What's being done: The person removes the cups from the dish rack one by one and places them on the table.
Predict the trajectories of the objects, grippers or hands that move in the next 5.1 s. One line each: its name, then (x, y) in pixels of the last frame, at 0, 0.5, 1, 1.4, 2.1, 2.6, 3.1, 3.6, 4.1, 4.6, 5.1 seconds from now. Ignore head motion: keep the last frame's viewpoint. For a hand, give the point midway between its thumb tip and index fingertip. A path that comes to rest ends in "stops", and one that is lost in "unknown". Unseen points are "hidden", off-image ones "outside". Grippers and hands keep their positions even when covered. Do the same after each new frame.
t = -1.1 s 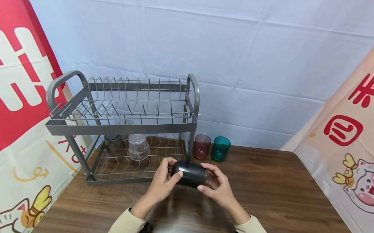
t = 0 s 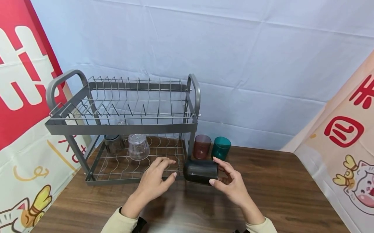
black rounded cup: (201, 172) (205, 172) (214, 171) (219, 170) (229, 168) (232, 166) (236, 163) (239, 160) (239, 158) (239, 155) (239, 155)
left hand: (180, 168) (176, 167) (169, 163) (167, 160) (158, 152) (154, 149) (151, 146) (149, 143) (148, 139) stops
right hand: (216, 169) (219, 169) (224, 168) (228, 167) (236, 162) (239, 160) (242, 156) (245, 152) (245, 149) (243, 147) (241, 146)

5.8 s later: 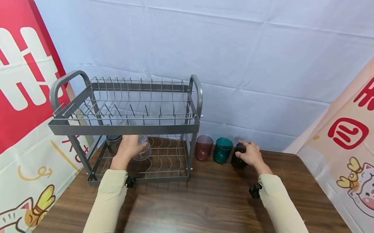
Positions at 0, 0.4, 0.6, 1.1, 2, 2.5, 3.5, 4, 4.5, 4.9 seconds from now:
clear faceted cup: (141, 147) (141, 147) (141, 148) (141, 148) (144, 153) (147, 157) (161, 163) (163, 164) (166, 167) (173, 171)
left hand: (149, 134) (149, 134) (149, 135) (149, 135) (152, 143) (155, 147) (165, 154) (165, 155) (167, 157) (171, 162)
right hand: (242, 146) (242, 146) (242, 145) (241, 142) (237, 154) (234, 160) (227, 170) (222, 172) (220, 172) (218, 174)

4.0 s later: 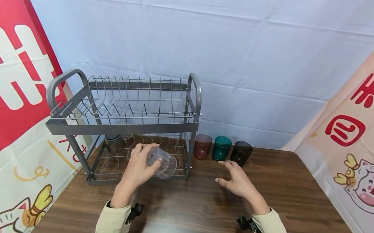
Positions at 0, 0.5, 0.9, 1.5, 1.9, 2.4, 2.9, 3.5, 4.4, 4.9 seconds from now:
clear faceted cup: (162, 163) (165, 166) (172, 170) (179, 174) (181, 175) (187, 180) (191, 182) (192, 182) (205, 179) (208, 173)
left hand: (164, 153) (166, 156) (170, 161) (174, 165) (174, 168) (179, 173) (182, 175) (184, 176) (175, 177) (163, 171)
right hand: (221, 170) (219, 170) (217, 172) (209, 177) (209, 176) (207, 177) (206, 176) (207, 177) (217, 175) (215, 168)

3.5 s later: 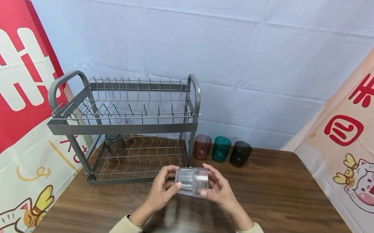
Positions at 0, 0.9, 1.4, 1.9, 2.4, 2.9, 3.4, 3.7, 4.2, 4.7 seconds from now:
clear faceted cup: (192, 182) (205, 179) (208, 173) (206, 169) (204, 165) (201, 162) stops
left hand: (184, 176) (174, 177) (163, 171) (152, 161) (143, 152) (138, 148) (132, 141) (129, 137) (126, 134) (124, 134)
right hand: (206, 177) (216, 175) (215, 168) (210, 164) (207, 159) (203, 157) stops

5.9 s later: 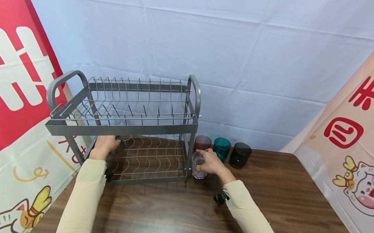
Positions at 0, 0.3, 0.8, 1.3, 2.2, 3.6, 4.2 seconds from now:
smoky gray faceted cup: (119, 141) (119, 142) (118, 143) (119, 141) (126, 150) (154, 162) (166, 168)
left hand: (122, 135) (122, 135) (122, 130) (124, 133) (134, 141) (161, 155) (171, 161)
right hand: (200, 160) (200, 160) (202, 156) (203, 157) (208, 167) (210, 175) (208, 176)

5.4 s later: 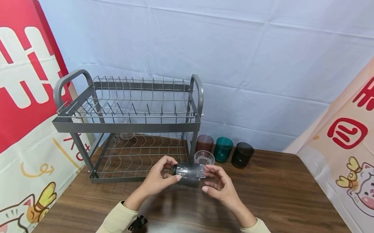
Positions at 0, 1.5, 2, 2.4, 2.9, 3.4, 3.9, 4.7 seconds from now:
smoky gray faceted cup: (189, 173) (200, 181) (211, 180) (217, 179) (221, 175) (221, 172) (222, 171) (223, 169)
left hand: (183, 171) (182, 174) (169, 168) (160, 160) (155, 154) (151, 148) (147, 142) (144, 133)
right hand: (210, 176) (212, 178) (220, 176) (223, 175) (226, 171) (224, 168) (225, 165) (225, 161)

